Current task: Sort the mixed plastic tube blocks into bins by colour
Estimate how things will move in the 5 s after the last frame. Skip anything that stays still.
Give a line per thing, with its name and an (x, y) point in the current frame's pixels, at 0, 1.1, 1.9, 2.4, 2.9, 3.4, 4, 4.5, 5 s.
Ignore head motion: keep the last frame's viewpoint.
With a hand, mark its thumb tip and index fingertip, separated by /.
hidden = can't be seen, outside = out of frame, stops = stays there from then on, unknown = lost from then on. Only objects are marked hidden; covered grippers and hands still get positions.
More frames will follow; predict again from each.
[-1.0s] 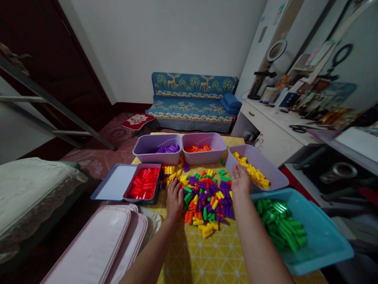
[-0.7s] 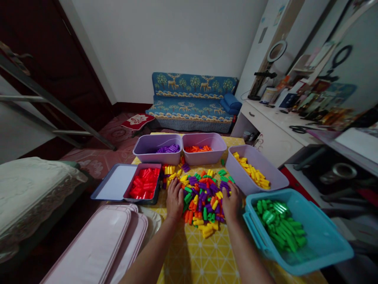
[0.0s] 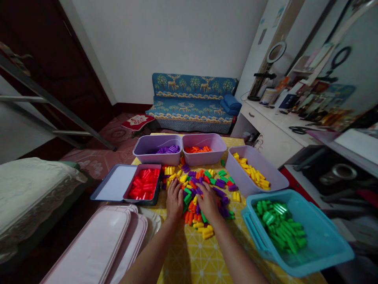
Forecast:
purple tube block: hidden (184, 185) (184, 182) (169, 156) hidden hidden hidden hidden hidden
left hand: (181, 190)/(183, 184) (181, 191)/(183, 184) (183, 181)/(183, 180) (169, 152)/(167, 155) (168, 158)/(167, 156) (167, 157)/(166, 154) (168, 157)/(167, 155) (169, 155)/(169, 153) (179, 175)/(176, 171)
right hand: (200, 194)/(196, 184) (188, 187)/(182, 181) (191, 185)/(188, 183) stops

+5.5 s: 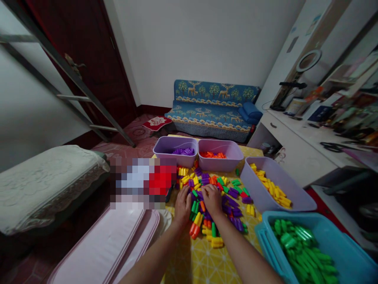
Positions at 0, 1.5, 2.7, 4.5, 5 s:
yellow tube block: hidden hidden hidden (227, 210) (264, 210)
right hand: (203, 188)/(200, 189) (262, 178)/(263, 176) (211, 206)/(218, 194) (225, 196)/(226, 203) (262, 208)/(258, 205)

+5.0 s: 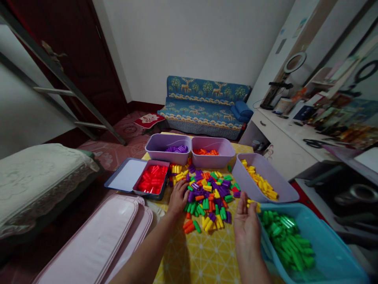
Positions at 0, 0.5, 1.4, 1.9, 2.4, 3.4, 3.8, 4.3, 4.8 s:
yellow tube block: (253, 204) (259, 209) (271, 220) (270, 225) (263, 182) hidden hidden hidden hidden
yellow tube block: hidden hidden hidden hidden hidden hidden (212, 195) (207, 195) (258, 176)
right hand: (252, 201)/(248, 198) (272, 215)/(262, 208) (260, 207)/(262, 202) (264, 223)/(265, 219) (260, 185)/(261, 180) (198, 221)/(209, 204) (215, 199)/(219, 190) (209, 197)/(205, 194) (254, 176)/(256, 176)

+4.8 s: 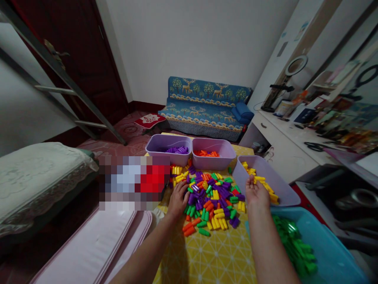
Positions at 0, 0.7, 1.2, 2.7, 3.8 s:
right hand: (255, 179)/(257, 178) (227, 197)/(235, 194) (236, 196)/(236, 193) (230, 198)/(228, 194) (224, 195)/(227, 189)

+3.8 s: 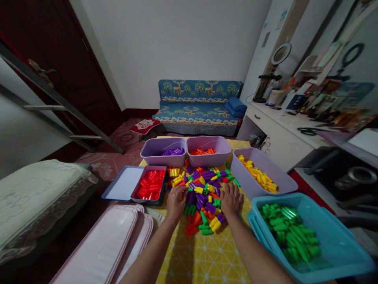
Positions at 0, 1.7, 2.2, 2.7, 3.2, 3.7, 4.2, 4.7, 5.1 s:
purple tube block: hidden hidden (191, 196) (183, 190) (179, 193) (175, 162) hidden hidden hidden
bunch of yellow tube blocks: (174, 172) (174, 172) (174, 172) (174, 172) (174, 172) (174, 172) (174, 172) (180, 171) (181, 174)
left hand: (186, 191)/(189, 189) (237, 197)/(239, 190) (193, 200)/(192, 193) (189, 189)/(185, 189) (188, 189)/(183, 191) (176, 162)/(174, 157) (170, 151)/(174, 153) (182, 177)/(184, 170) (185, 182)/(189, 175)

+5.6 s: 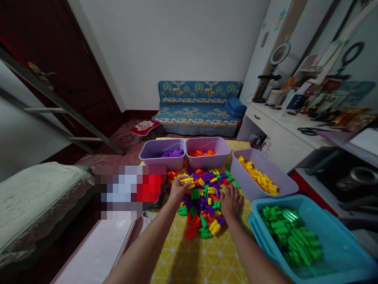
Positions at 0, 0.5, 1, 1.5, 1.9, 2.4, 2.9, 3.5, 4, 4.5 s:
bunch of yellow tube blocks: (187, 181) (213, 180) (243, 163) (247, 163) hidden hidden hidden hidden hidden hidden
purple tube block: hidden hidden hidden hidden hidden (186, 194) (186, 185) (169, 155) hidden hidden
left hand: (193, 181)/(188, 178) (214, 175)/(213, 176) (241, 165)/(241, 160) (249, 161)/(246, 160) (215, 175)/(216, 169) (185, 198)/(186, 182) (187, 190)/(189, 188) (168, 157)/(168, 155) (173, 158)/(171, 153) (173, 154)/(173, 150)

